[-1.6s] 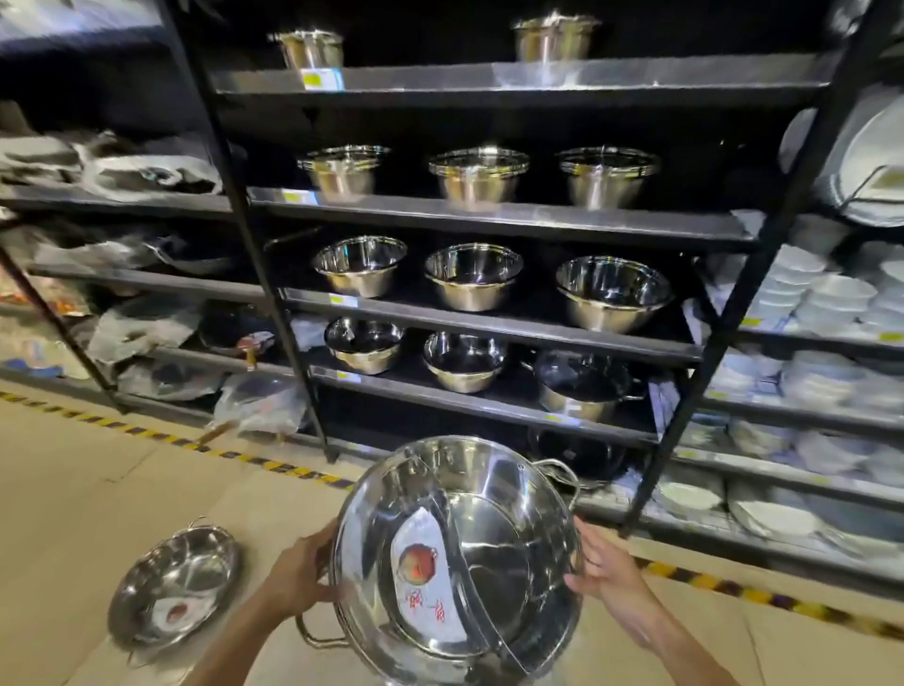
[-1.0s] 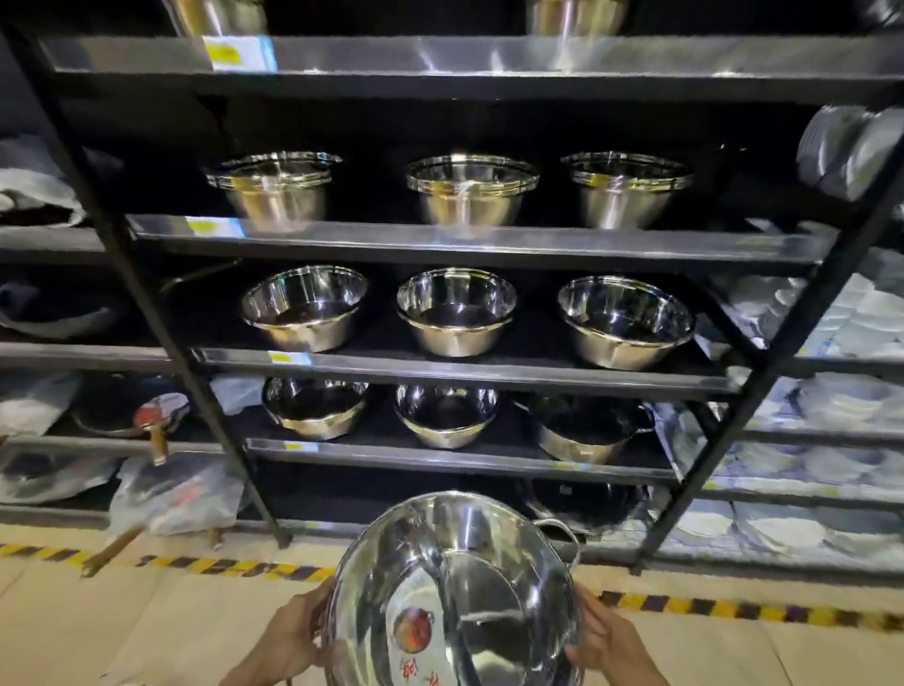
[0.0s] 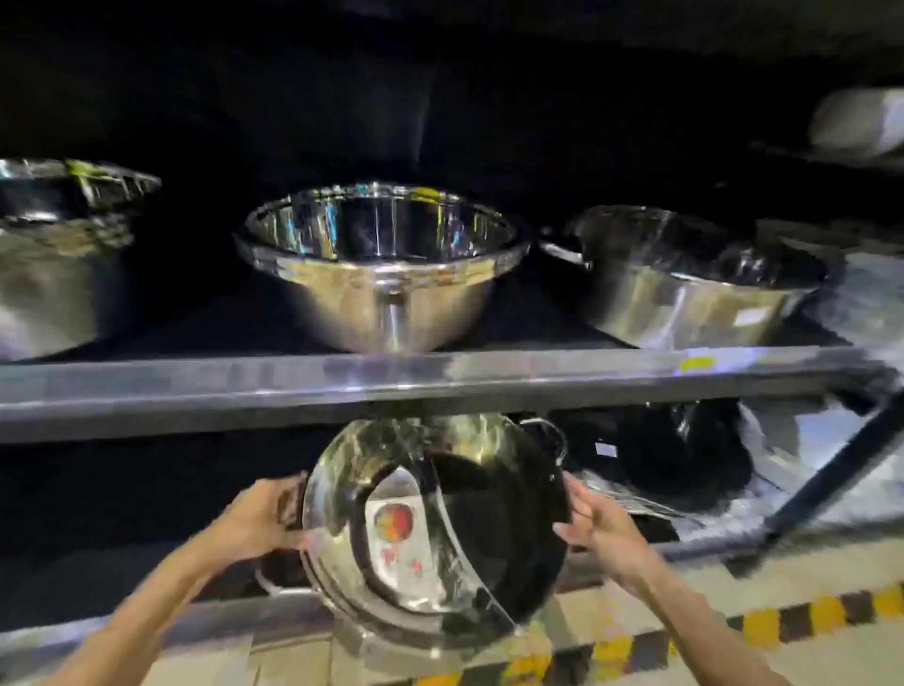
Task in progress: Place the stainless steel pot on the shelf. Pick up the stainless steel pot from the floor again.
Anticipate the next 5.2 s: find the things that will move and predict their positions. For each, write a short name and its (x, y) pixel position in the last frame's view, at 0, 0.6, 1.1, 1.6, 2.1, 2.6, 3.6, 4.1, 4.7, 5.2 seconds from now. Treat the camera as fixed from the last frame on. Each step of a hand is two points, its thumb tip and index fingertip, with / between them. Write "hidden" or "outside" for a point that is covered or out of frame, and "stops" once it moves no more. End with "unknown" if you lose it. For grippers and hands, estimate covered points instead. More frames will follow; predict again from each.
divided stainless steel pot: (435, 529) (414, 470) (397, 478) (401, 476) (323, 481) stops
left hand: (319, 542)/(320, 499) (316, 487)/(325, 445) (308, 488)/(303, 441) (304, 471)/(292, 438) outside unknown
right hand: (549, 547)/(548, 486) (506, 477)/(513, 433) (491, 494)/(496, 451) (493, 481)/(504, 449) (275, 489)/(282, 477) unknown

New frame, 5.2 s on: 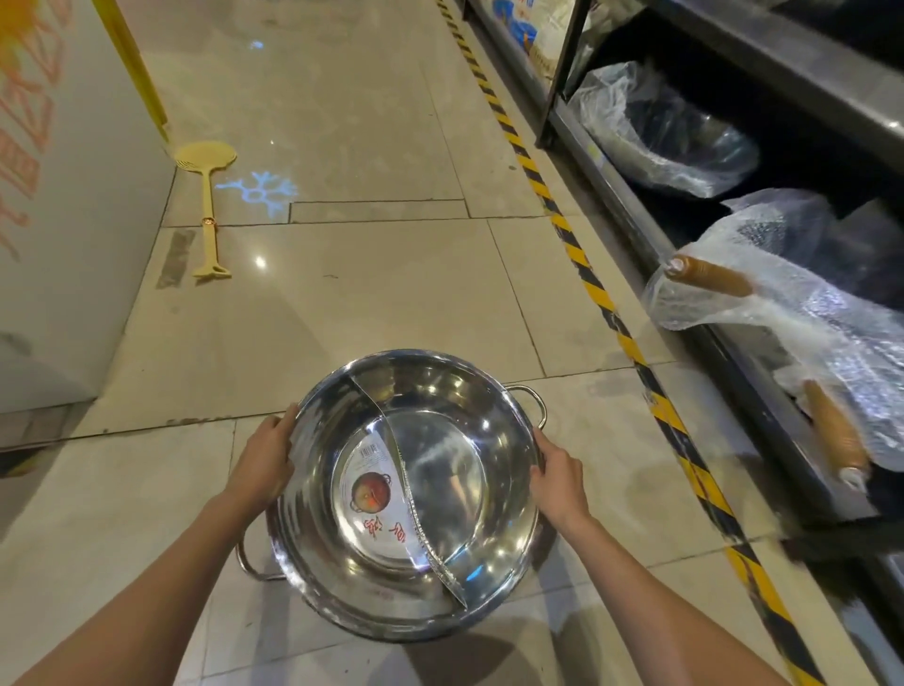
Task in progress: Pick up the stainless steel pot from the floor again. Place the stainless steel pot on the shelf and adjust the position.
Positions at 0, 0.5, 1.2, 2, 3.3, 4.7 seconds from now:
divided stainless steel pot: (404, 494) (639, 442) hidden outside outside outside
left hand: (288, 451)/(301, 406) (467, 245)/(484, 201) unknown
right hand: (539, 469)/(527, 424) outside unknown

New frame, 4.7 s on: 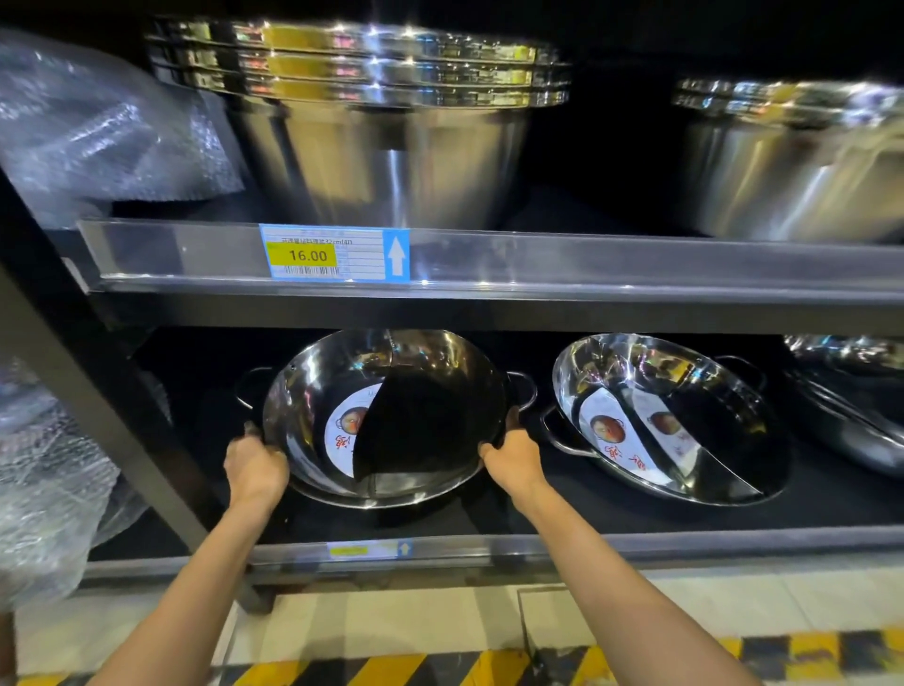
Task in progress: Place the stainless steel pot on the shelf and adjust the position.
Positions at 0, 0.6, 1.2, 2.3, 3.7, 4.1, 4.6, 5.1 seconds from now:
divided stainless steel pot: (384, 416) (368, 407) (372, 414) stops
left hand: (265, 451)/(265, 437) (263, 444)/(245, 434) (356, 426)/(343, 402) (619, 455)/(560, 422) (579, 435)/(541, 395) (579, 430)/(549, 404) (575, 413)/(556, 402) (587, 419)/(577, 417)
right hand: (486, 446)/(495, 430) (467, 431)/(497, 393) (593, 421)/(584, 403) (790, 428)/(776, 404) (769, 433)/(769, 403) (768, 430)/(767, 402) (775, 429)/(766, 399) (803, 424)/(791, 419)

